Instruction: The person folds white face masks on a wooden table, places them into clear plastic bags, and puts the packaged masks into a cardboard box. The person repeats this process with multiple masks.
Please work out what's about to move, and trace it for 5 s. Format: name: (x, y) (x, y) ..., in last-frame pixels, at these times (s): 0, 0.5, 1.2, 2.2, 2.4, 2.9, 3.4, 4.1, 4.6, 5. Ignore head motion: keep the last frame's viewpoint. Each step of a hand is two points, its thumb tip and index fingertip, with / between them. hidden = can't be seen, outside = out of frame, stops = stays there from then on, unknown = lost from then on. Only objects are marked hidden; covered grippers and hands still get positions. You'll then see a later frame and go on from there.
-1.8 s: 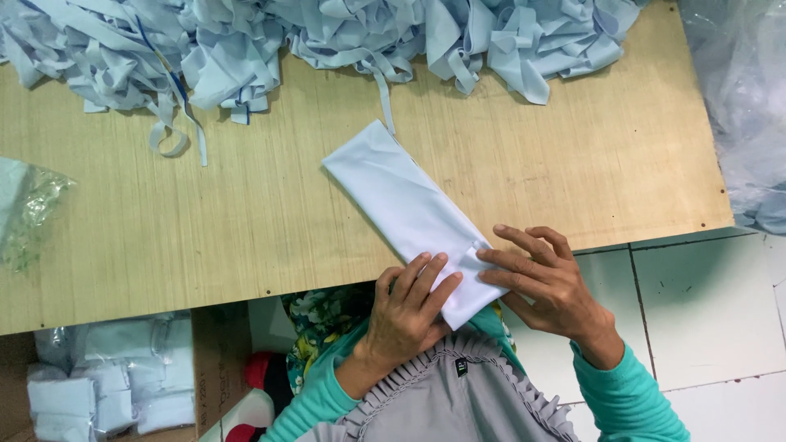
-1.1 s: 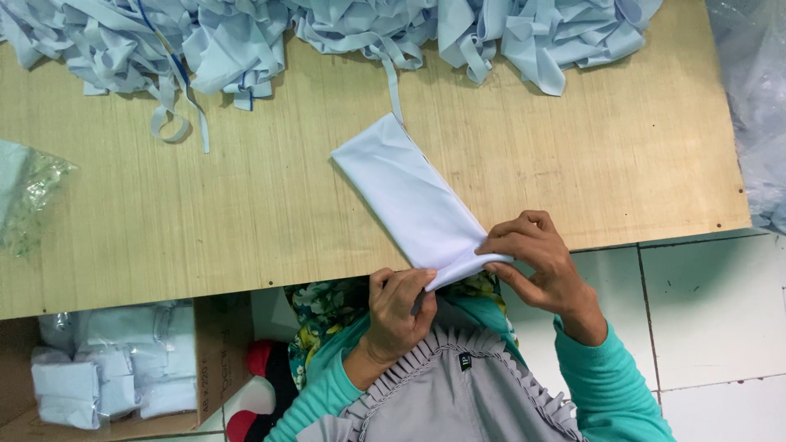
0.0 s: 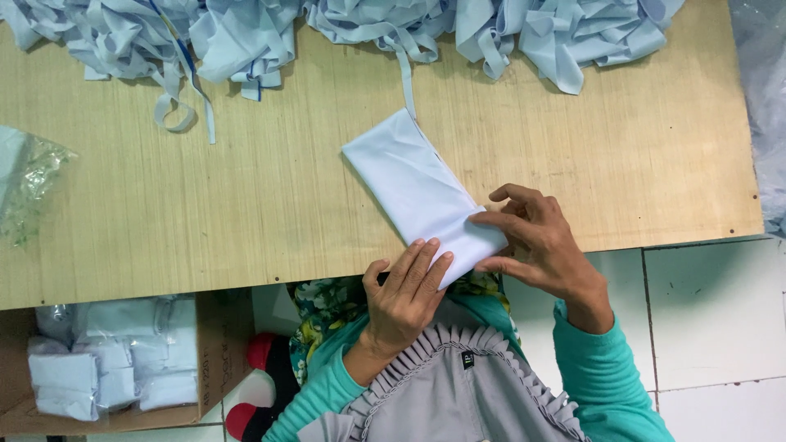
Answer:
folded white fabric bundle: (420, 196) (419, 193) (424, 191) (428, 196) (427, 195) (433, 191) (437, 187) (269, 198) (165, 162) (166, 164)
left hand: (448, 274)/(453, 255) (421, 254)/(413, 229) (444, 254)/(428, 224) (411, 219)/(415, 207) (432, 233)/(416, 205) (417, 195)/(405, 168) (430, 208)/(418, 160) (271, 204)/(266, 192) (54, 227)/(28, 215) (22, 189)/outside
right hand: (474, 257)/(475, 216) (473, 234)/(473, 224) (464, 219)/(468, 208) (457, 205)/(477, 209) (459, 203)/(466, 182) (454, 190)/(446, 167) (448, 181)/(448, 160) (278, 200)/(271, 176) (176, 166)/(155, 133) (179, 167)/(157, 135)

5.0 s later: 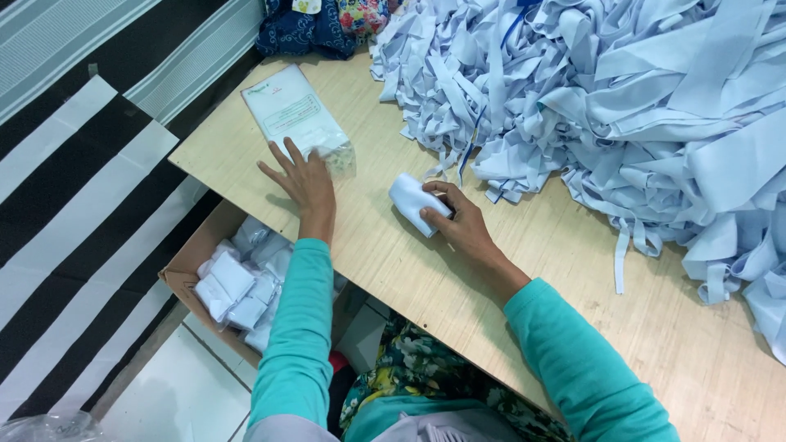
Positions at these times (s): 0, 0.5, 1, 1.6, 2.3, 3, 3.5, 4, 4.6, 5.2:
folded white fabric bundle: (418, 204) (435, 197) (539, 168) (609, 230) (646, 235) (675, 254) (615, 264) (567, 253) (502, 223) (489, 211)
clear plastic bag: hidden (353, 176) (494, 304) (445, 248) (470, 242) (510, 235) (499, 235) stops
left hand: (318, 164)/(311, 154) (362, 194)/(355, 194) (468, 348)/(469, 353) (498, 241)/(504, 232) (529, 230)/(520, 223) (557, 242)/(561, 235) (554, 244)/(560, 238) (561, 258)/(564, 252) (569, 263)/(573, 258) (552, 230)/(567, 216)
right hand: (425, 211)/(426, 185) (443, 200)/(450, 176) (549, 171)/(565, 153) (614, 233)/(628, 211) (649, 238)/(665, 217) (687, 260)/(686, 232) (622, 270)/(613, 242) (578, 266)/(604, 223) (569, 266)/(595, 216) (609, 239)/(594, 210)

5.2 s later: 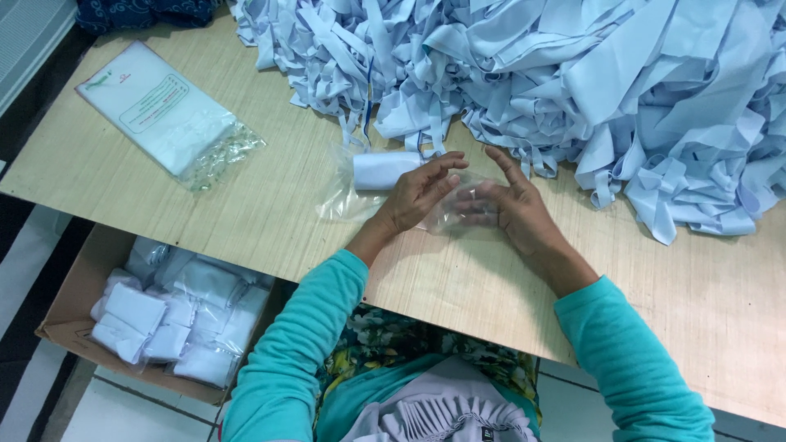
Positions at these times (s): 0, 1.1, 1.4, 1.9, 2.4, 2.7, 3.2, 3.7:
folded white fabric bundle: (388, 171) (257, 173) stops
clear plastic bag: (403, 194) (267, 191) (288, 188) stops
triangular white fabric scrap: hidden (611, 62) (569, 100) (583, 147) (560, 142) (564, 178) hidden hidden
left hand: (455, 176)/(466, 159) (372, 147)/(363, 130) (452, 178)/(455, 167) (514, 151)/(511, 146) (500, 145)/(486, 154) (491, 150)/(485, 128) (499, 187)/(531, 151) (494, 185)/(511, 163)
right hand: (504, 173)/(489, 149) (576, 148)/(580, 125) (540, 167)/(536, 148) (581, 161)/(568, 163) (629, 141)/(627, 138) (659, 136)/(702, 108) (536, 172)/(528, 162) (617, 72)/(612, 54)

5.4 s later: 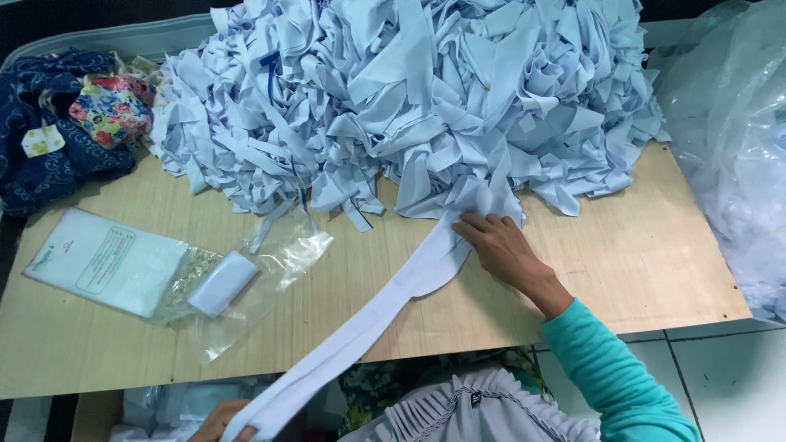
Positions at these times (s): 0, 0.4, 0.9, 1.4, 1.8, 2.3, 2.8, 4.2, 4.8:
long white fabric strip with curved edge: (387, 301) (374, 293) (384, 325) (498, 309) (520, 294) (493, 280) (590, 258) (570, 270) (569, 270)
right hand: (472, 239)/(457, 231) (500, 251)/(497, 241) (520, 269)/(515, 258) (690, 297)/(686, 292) (701, 264)/(699, 271) (651, 242)/(654, 240) (586, 273)/(552, 259) (599, 262)/(619, 234) (596, 265)/(618, 235)

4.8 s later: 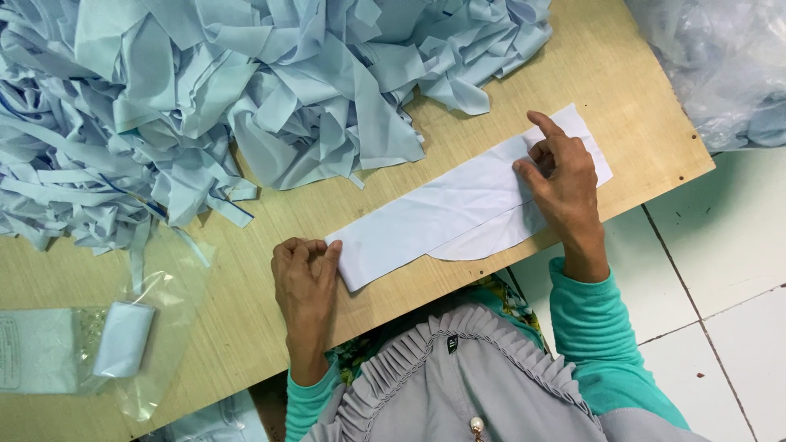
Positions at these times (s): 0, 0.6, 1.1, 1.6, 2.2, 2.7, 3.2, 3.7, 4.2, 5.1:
long white fabric strip with curved edge: (464, 206) (477, 193) (400, 255) (356, 297) (359, 288) stops
narrow white fabric strip: hidden hidden hidden hidden (459, 18) outside (643, 102) (471, 162) (454, 174) (417, 276)
left hand: (337, 239)/(325, 251) (370, 243)/(353, 243) (302, 279)/(298, 282) (272, 284)/(261, 276) (295, 249)/(292, 238) (314, 237)/(309, 223) (321, 236)/(319, 226) (396, 249)/(361, 201) (364, 249)/(364, 233) (295, 318)/(293, 323)
right hand: (519, 161)/(536, 115) (577, 134)/(605, 85) (516, 192)/(515, 147) (408, 102)/(358, 98) (541, 29)/(524, 15) outside (724, 96)/(736, 85) (389, 223)/(377, 221) (408, 236)/(398, 222) (526, 241)/(545, 254)

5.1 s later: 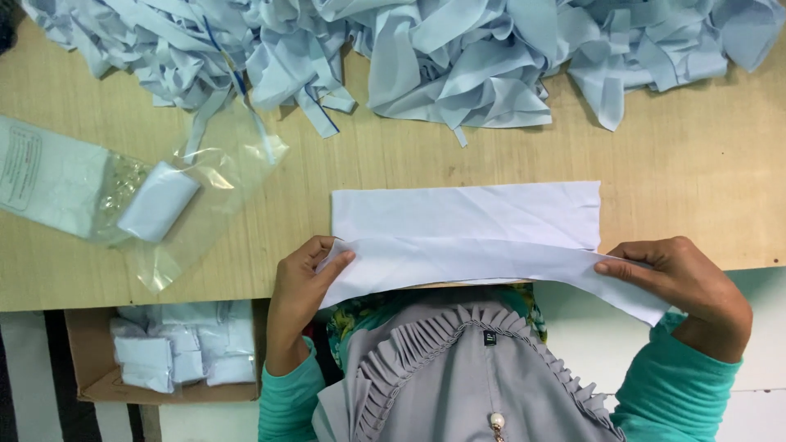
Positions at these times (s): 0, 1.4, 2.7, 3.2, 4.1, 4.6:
narrow white fabric strip: (485, 260) (496, 263) (513, 262) (512, 259) (481, 258) (478, 257)
left hand: (352, 255)/(346, 259) (325, 271)/(344, 267) stops
right hand: (601, 268)/(613, 287) (655, 267)/(638, 262) (709, 285)/(700, 257) (703, 275)/(702, 238) (540, 268)/(507, 265) (498, 260)/(524, 257)

